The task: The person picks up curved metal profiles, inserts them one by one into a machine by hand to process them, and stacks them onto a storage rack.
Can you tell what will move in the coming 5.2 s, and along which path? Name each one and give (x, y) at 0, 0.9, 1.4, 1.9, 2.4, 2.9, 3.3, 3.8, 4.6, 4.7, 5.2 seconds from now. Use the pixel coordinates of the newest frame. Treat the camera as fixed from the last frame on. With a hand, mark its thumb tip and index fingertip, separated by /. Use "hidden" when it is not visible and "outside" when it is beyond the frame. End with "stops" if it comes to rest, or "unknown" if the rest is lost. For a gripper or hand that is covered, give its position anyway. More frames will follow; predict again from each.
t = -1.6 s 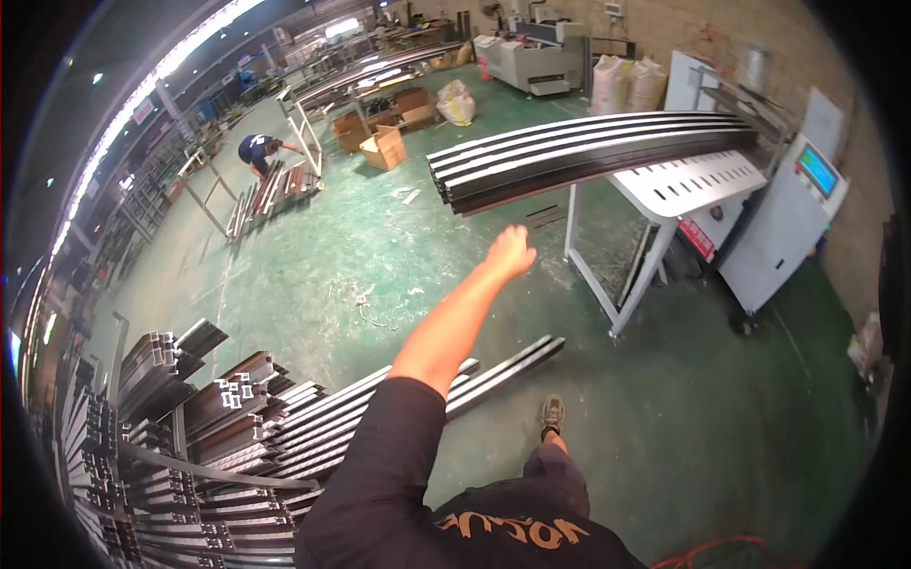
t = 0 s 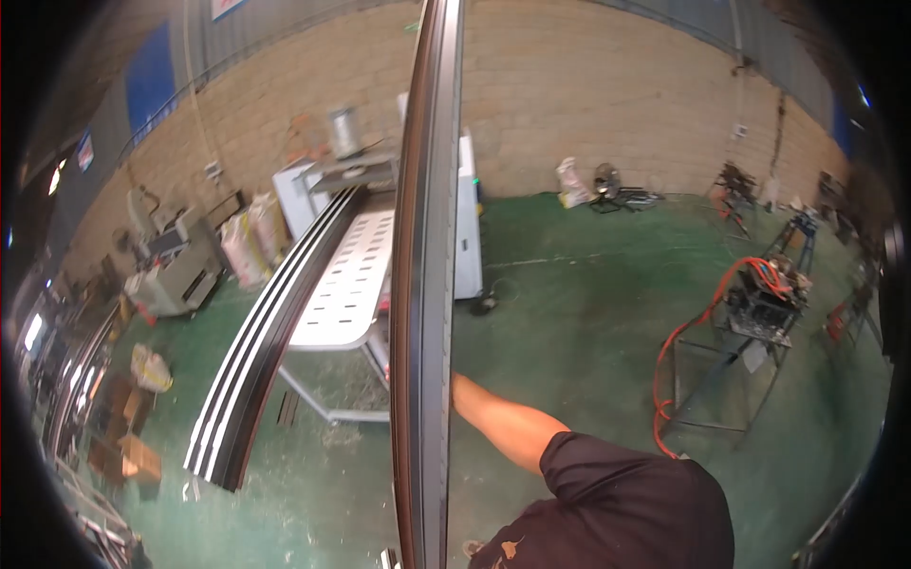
long grey and brown metal profile: (426, 334) (661, 384) (701, 418) (740, 477) (755, 470) (746, 466) (731, 483) (723, 467) (725, 465) (725, 465) (726, 487)
left hand: (451, 563)/(430, 553) (777, 294)/(766, 267) (698, 264)/(697, 270) (740, 330)/(737, 336) (773, 340)/(770, 341) (772, 338)/(767, 344) (777, 364)/(771, 376) (779, 354)/(772, 366) (776, 356)/(769, 366) (778, 356)/(770, 365) (778, 376)/(768, 384)
right hand: (419, 343)/(402, 353) (751, 404)/(748, 423) (787, 480)/(786, 495) unknown

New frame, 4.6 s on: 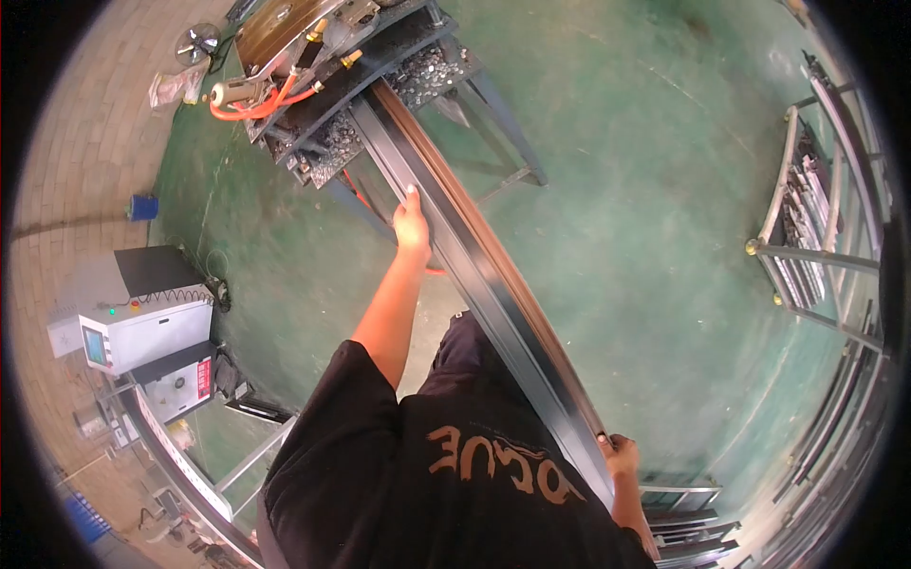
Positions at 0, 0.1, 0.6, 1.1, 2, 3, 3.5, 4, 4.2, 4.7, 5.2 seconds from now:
long grey and brown metal profile: (500, 302) (506, 310) (529, 363) (505, 374) (498, 371) (470, 319) (522, 389) (620, 483) (678, 500) (731, 506) (624, 352)
left hand: (409, 187)/(420, 193) (412, 188)/(419, 194) (435, 239)/(436, 240) (406, 243)/(414, 245) (401, 237)/(411, 239) (387, 210)/(398, 216) (546, 378)/(546, 345) (610, 478)/(616, 447) (648, 485)/(668, 455) (687, 547)/(728, 513) (558, 381)/(553, 309)
right hand: (599, 439)/(610, 448) (600, 441)/(611, 448) (609, 474)/(616, 475) (595, 476)/(605, 479) (584, 478)/(594, 480) (571, 459)/(585, 462) (579, 468)/(592, 471) (628, 505)/(642, 503) (681, 531)/(701, 527) (749, 510)/(761, 478) (653, 464)/(660, 462)

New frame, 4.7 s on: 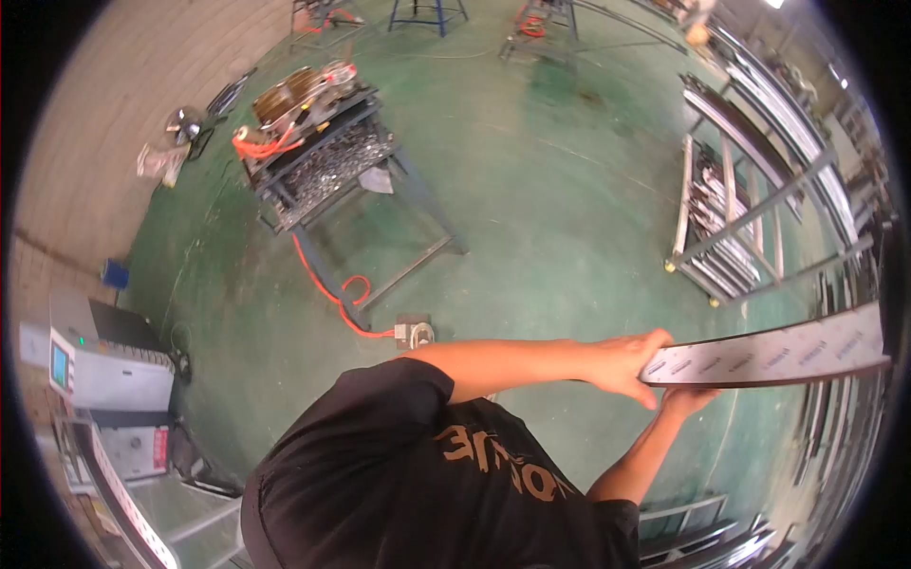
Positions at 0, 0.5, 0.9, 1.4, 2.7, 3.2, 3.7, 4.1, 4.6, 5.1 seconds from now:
long grey and brown metal profile: (683, 367) (503, 268) (468, 334) (445, 321) (432, 311) (423, 299) (421, 294) (442, 317) (461, 348) (441, 349)
left hand: (651, 403)/(668, 346) (419, 205)/(423, 202) (388, 261)/(394, 274) (376, 247)/(381, 264) (367, 236)/(379, 247) (362, 233)/(371, 245) (362, 234)/(370, 244) (355, 219)/(364, 230) (371, 256)/(381, 264) (346, 253)/(355, 262)
right hand: (719, 379)/(712, 352) (606, 423)/(616, 424) (576, 435)/(591, 442) (555, 427)/(571, 441) (539, 413)/(555, 423) (534, 406)/(555, 419) (534, 402)/(553, 415) (536, 401)/(553, 414) (566, 435)/(582, 446) (540, 430)/(557, 442)

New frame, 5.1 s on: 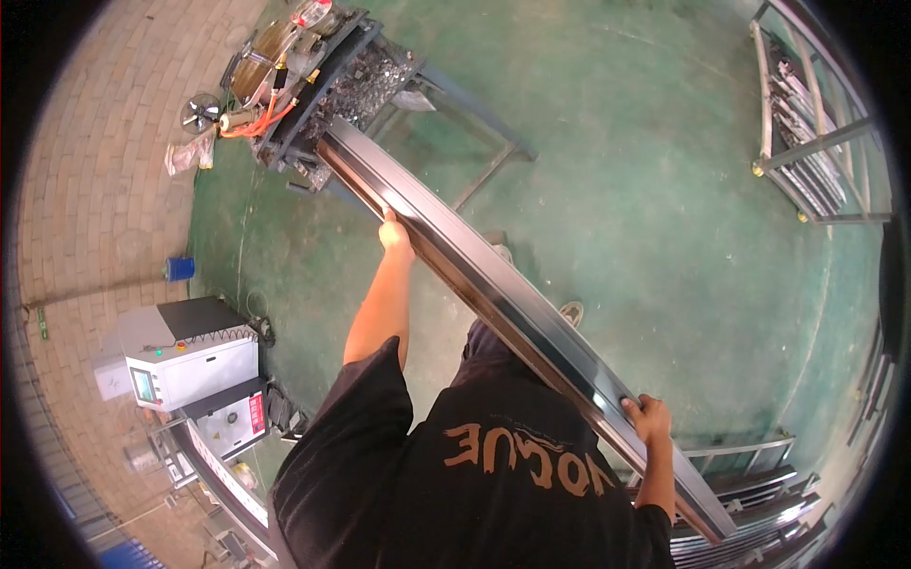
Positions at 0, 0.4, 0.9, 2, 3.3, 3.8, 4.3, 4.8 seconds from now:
long grey and brown metal profile: (512, 310) (505, 309) (490, 304) (566, 374) (779, 437) (778, 457) (763, 463) (728, 470)
left hand: (385, 207)/(400, 212) (381, 208)/(394, 211) (368, 196)/(384, 201) (417, 232)/(403, 211) (877, 349)/(874, 278) (787, 376)/(781, 365) (778, 332)/(774, 328) (766, 371)/(763, 367)
right hand: (625, 401)/(641, 410) (617, 405)/(635, 414) (604, 393)/(623, 406) (598, 395)/(613, 411) (765, 444)/(749, 446) (762, 477)/(745, 480) (753, 474)/(739, 478) (726, 470)/(718, 478)

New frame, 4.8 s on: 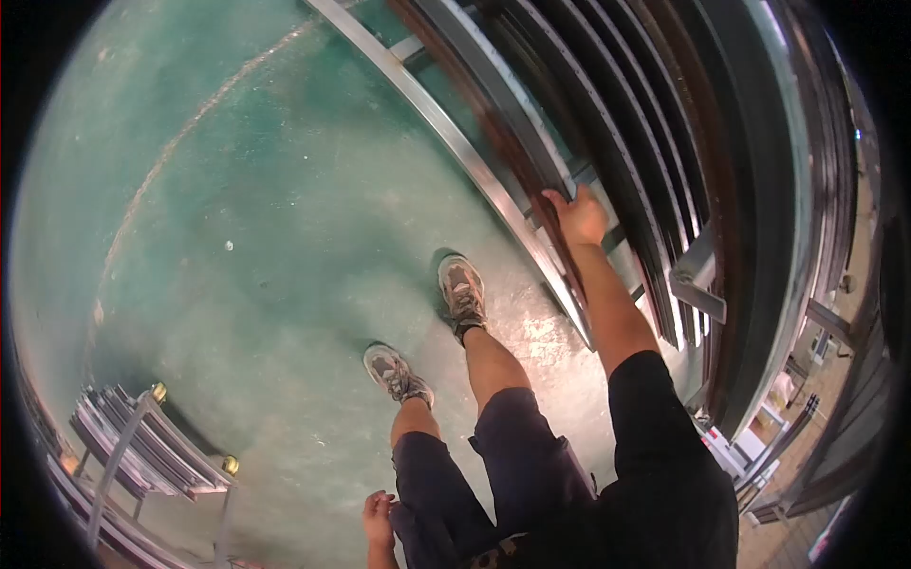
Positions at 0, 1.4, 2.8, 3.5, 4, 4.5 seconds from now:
long grey and brown metal profile: hidden hidden hidden (784, 468) (771, 491) (755, 515)
right hand: (545, 193)/(577, 200) outside/(566, 568) (695, 505)/(693, 505) (762, 468)/(759, 465) unknown

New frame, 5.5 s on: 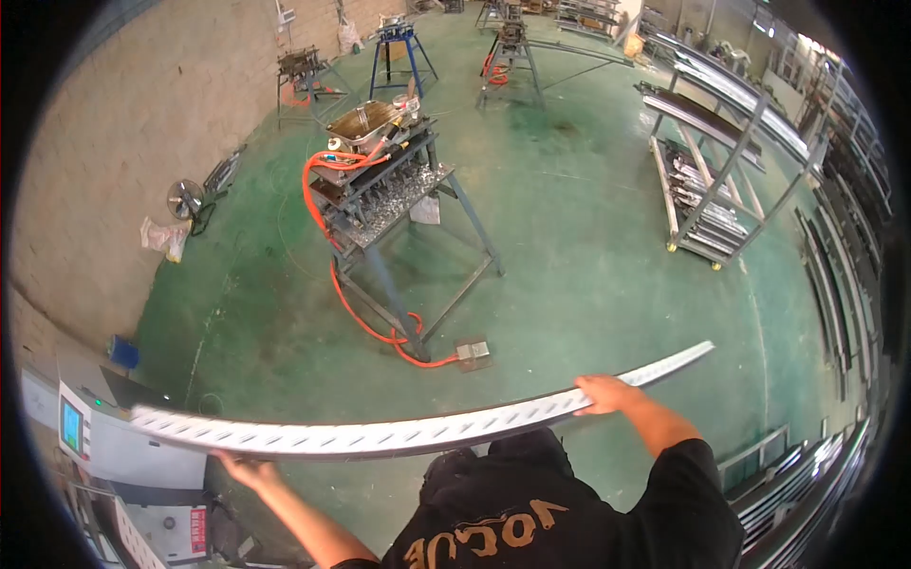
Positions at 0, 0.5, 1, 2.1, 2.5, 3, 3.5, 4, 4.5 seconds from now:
long grey and brown metal profile: (441, 431) (580, 304) (574, 250) (561, 257) (543, 243) (524, 229) (555, 262) (558, 275) (543, 272)
left hand: (214, 450)/(220, 430) (443, 300)/(445, 304) (455, 217)/(448, 239) (492, 252)/(496, 268) (484, 239)/(490, 255) (481, 248)/(487, 263) (461, 221)/(461, 239) (462, 246)/(464, 261) (454, 243)/(456, 258)
right hand: (577, 414)/(583, 389) (695, 352)/(699, 353) (678, 335)/(685, 346) (647, 332)/(656, 342) (638, 335)/(646, 341) (637, 329)/(644, 336) (646, 332)/(649, 338) (657, 354)/(660, 356) (647, 362)/(649, 363)

